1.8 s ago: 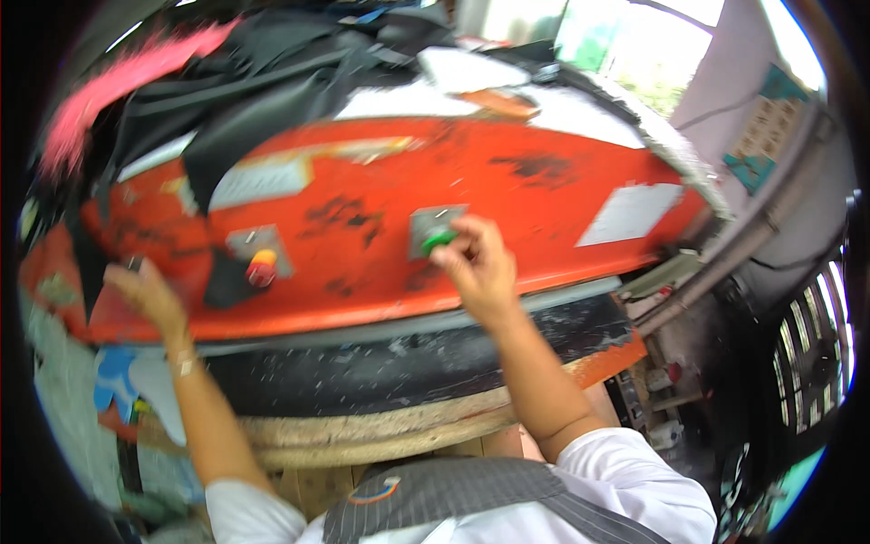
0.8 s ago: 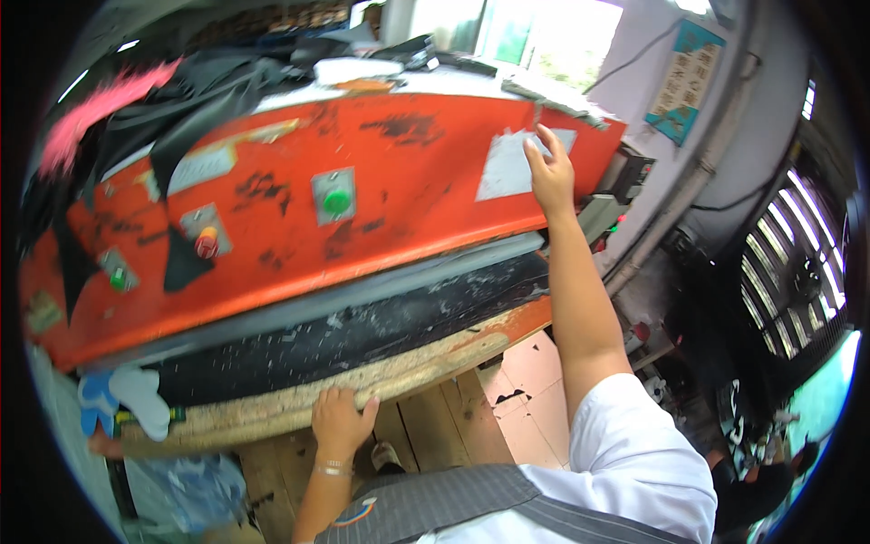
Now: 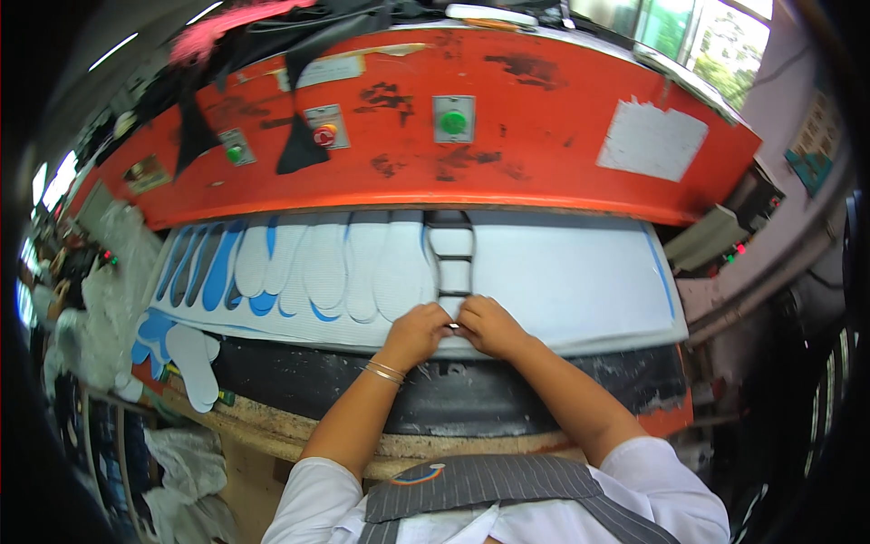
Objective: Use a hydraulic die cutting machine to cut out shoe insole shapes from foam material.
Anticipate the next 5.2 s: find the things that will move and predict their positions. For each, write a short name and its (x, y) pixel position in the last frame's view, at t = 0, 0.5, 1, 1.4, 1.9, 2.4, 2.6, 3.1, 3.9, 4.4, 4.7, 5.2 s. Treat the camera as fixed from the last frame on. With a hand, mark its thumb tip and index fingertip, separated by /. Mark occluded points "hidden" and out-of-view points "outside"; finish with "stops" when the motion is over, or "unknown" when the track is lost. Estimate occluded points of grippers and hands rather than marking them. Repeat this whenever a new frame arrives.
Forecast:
metal insole cutting die: (453, 265) (457, 253) (461, 244) (526, 216) (501, 254) (496, 265) (500, 255) (503, 243) (509, 225) (502, 260) (507, 226) (498, 269)
left hand: (448, 332)/(447, 324) (458, 327)/(456, 316) (466, 299)/(456, 271) (469, 275)/(453, 263) (464, 288)/(469, 267) (460, 283)/(464, 265) (377, 229)/(373, 211) (206, 158)/(179, 161) (476, 377)/(461, 372) (504, 318)/(502, 311) (516, 270)/(512, 266) (508, 317)/(502, 309)
right hand: (458, 335)/(457, 322) (465, 306)/(468, 300) (447, 254)/(448, 248) (519, 196)/(529, 183) (509, 304)/(511, 249) (500, 328)/(502, 273) (502, 290)/(521, 230) (457, 179)/(475, 175) (503, 394)/(506, 370) (518, 319)/(520, 312) (524, 271)/(525, 269) (490, 264)/(469, 251)

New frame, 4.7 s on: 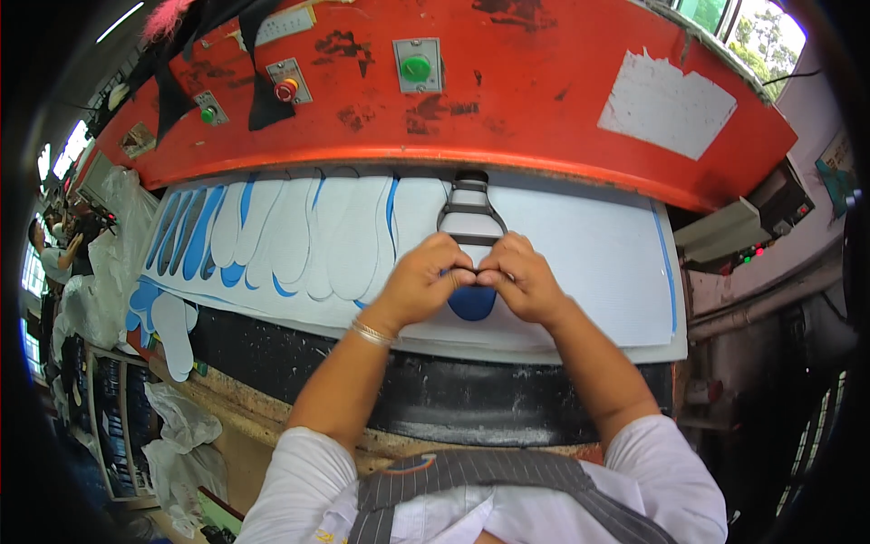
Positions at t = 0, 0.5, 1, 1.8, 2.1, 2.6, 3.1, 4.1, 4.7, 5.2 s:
metal insole cutting die: (470, 224) (467, 274) (590, 182) (514, 264) (522, 259) (509, 235) (509, 235) (509, 235) (535, 221) (525, 257)
left hand: (472, 278)/(468, 273) (465, 332)/(457, 323) (484, 318)/(452, 287) (473, 239)/(477, 212) (480, 226)/(479, 215) (228, 171)/(215, 163) (279, 201)/(266, 189) (505, 307)/(512, 284) (529, 293)/(521, 290) (527, 328)/(522, 322)
right hand: (483, 281)/(484, 278) (458, 267)/(435, 251) (572, 161)/(569, 153) (503, 344)/(519, 289) (510, 328)/(523, 279) (424, 179)/(447, 114) (438, 314)/(456, 287) (522, 294)/(522, 269) (538, 286)/(544, 279) (515, 260)/(501, 248)

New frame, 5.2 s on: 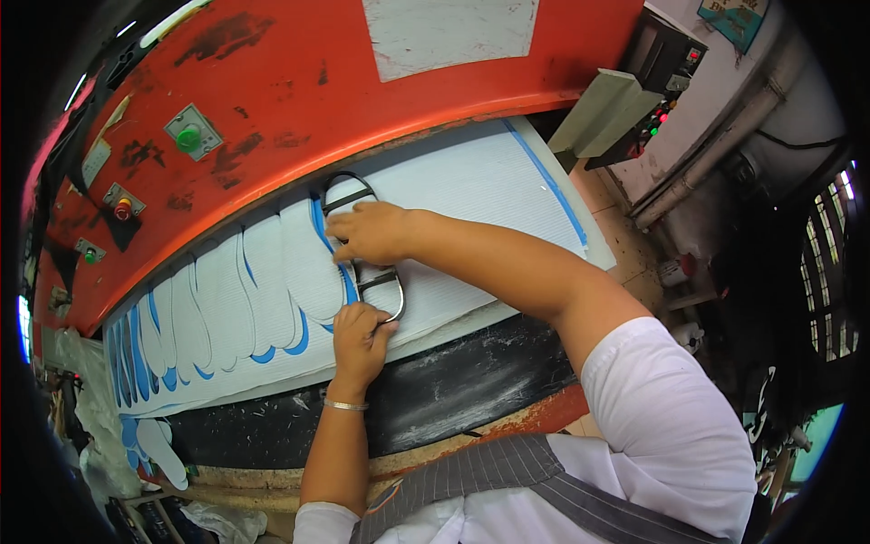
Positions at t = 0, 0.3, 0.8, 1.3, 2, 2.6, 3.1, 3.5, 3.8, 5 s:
metal insole cutting die: (367, 252) (363, 258) (467, 223) (466, 232) (440, 237) (419, 256) hidden hidden hidden (412, 255)
left hand: (395, 326)/(386, 323) (401, 319)/(364, 291) (385, 237)/(366, 216) (381, 239)/(370, 214) (395, 298)/(386, 272) (383, 306)/(380, 277) (164, 300)/(149, 294) (109, 320)/(95, 308) (290, 352)/(291, 340) (444, 334)/(439, 331)
right hand: (357, 260)/(339, 256) (357, 271)/(353, 267) (451, 191)/(465, 189) (527, 187)/(542, 194) (459, 318)/(460, 264) (431, 331)/(434, 276) (320, 289)/(319, 219) (189, 238)/(194, 224) (340, 374)/(334, 334) (454, 337)/(457, 326)

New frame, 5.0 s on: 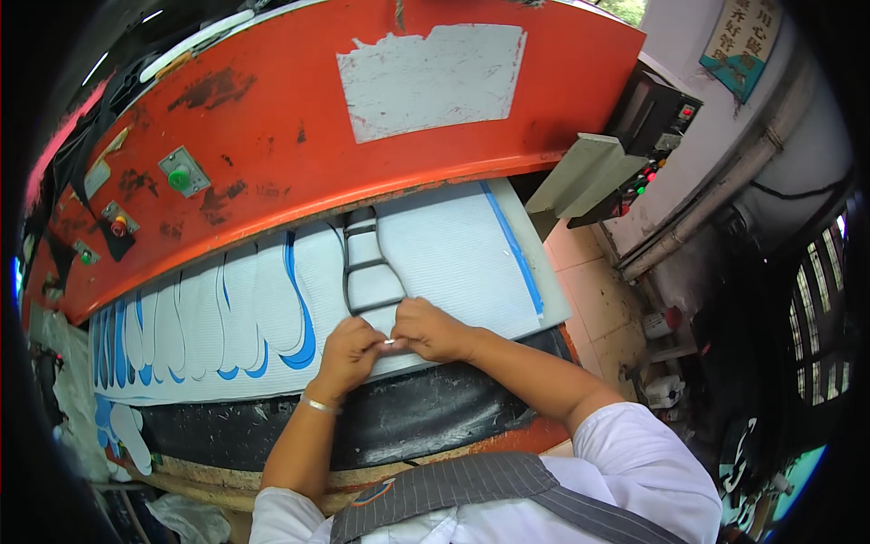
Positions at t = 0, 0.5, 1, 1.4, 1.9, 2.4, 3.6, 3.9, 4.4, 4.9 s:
metal insole cutting die: (371, 272) (381, 293) (425, 265) (450, 285) (428, 270) (419, 268) (419, 268) (419, 268) (418, 253) (419, 242)
left hand: (389, 346)/(384, 342) (398, 359)/(392, 354) (404, 345)/(369, 307) (387, 254)/(386, 236) (385, 249)/(385, 229) (348, 262)/(354, 250) (328, 391)/(321, 380) (341, 384)/(322, 393) (434, 329)/(428, 317) (444, 322)/(436, 320)
right hand: (396, 350)/(401, 341) (384, 295)/(348, 284) (392, 234)/(379, 221) (459, 258)/(453, 235) (440, 352)/(441, 290) (438, 336)/(442, 254) (361, 401)/(355, 372) (372, 414)/(369, 391) (450, 321)/(447, 311) (453, 317)/(453, 308)

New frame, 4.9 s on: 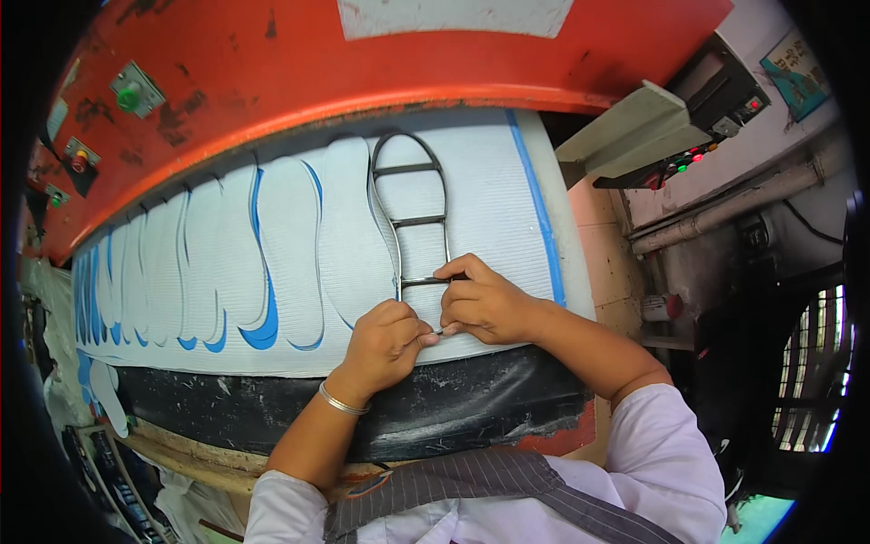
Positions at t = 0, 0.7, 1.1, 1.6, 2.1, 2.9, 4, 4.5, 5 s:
metal insole cutting die: (413, 224) (424, 236) (539, 142) (486, 220) (479, 224) hidden (466, 156) (488, 215) (485, 230)
white and blue cut insoles: hidden hidden (416, 222) (419, 231) (421, 282) stops
left hand: (434, 338)/(424, 335) (450, 323)/(430, 277) (443, 296)/(410, 265) (437, 248)/(447, 217) (433, 275)/(438, 238) (47, 268)/(41, 259) (345, 378)/(333, 371) (477, 317)/(479, 306) (487, 342)/(481, 331)
right hand: (447, 335)/(448, 322) (411, 232)/(393, 227) (539, 153)/(535, 134) (485, 216)/(508, 173) (490, 321)/(496, 248) (72, 197)/(75, 171) (401, 337)/(399, 309) (500, 327)/(508, 315) (499, 343)/(508, 336)

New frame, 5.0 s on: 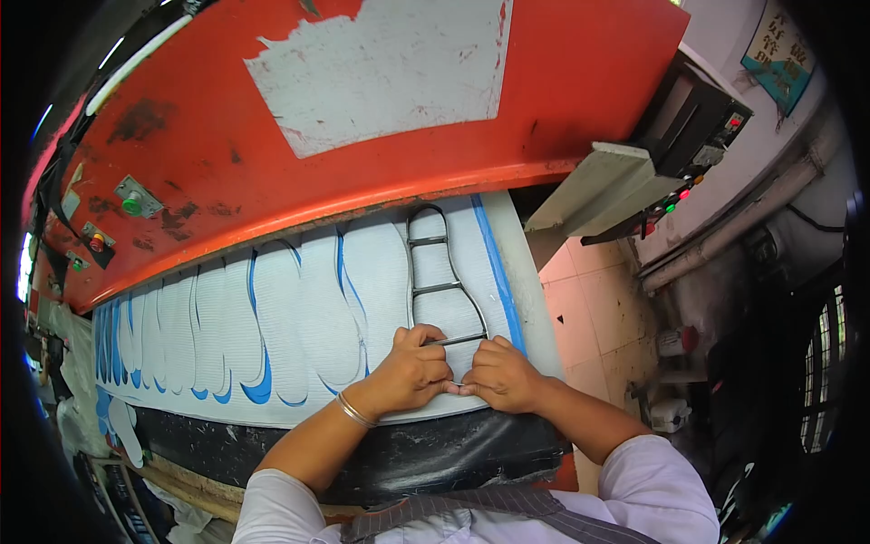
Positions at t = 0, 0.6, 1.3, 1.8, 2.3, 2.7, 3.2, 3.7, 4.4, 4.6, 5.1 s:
metal insole cutting die: (442, 292) (440, 250) (505, 256) (520, 454) (309, 508) (244, 490) (355, 471) (358, 479) stops
stack of blue and white insoles: hidden hidden hidden (519, 521) (271, 525) (214, 472) (198, 493) (179, 522) (231, 443) (253, 407) (367, 317)
single white foam insole: hidden hidden hidden hidden hidden hidden (215, 489) (231, 503) hidden hidden hidden
white and blue cut insoles: (378, 292) (378, 292) (378, 292) (378, 292) (378, 292) (378, 292) (378, 292) (378, 292) (378, 292) (375, 315) (382, 417)
left hand: (454, 389)/(448, 380) (447, 356)/(442, 350) (448, 376)/(415, 318) (531, 487)/(494, 498) outside/(277, 495) (171, 484)/(173, 466) (156, 495)/(158, 479) (192, 510)/(185, 506) (231, 442)/(215, 421) (237, 385)/(235, 357) (335, 280)/(334, 257)
right hand: (467, 390)/(475, 384) (460, 362)/(475, 352) (599, 298)/(587, 307) outside/(567, 525) outside outside/(208, 540) (294, 533)/(302, 515) (272, 477)/(268, 472) (402, 280)/(429, 277) (378, 282)/(387, 273) (411, 264)/(389, 268)

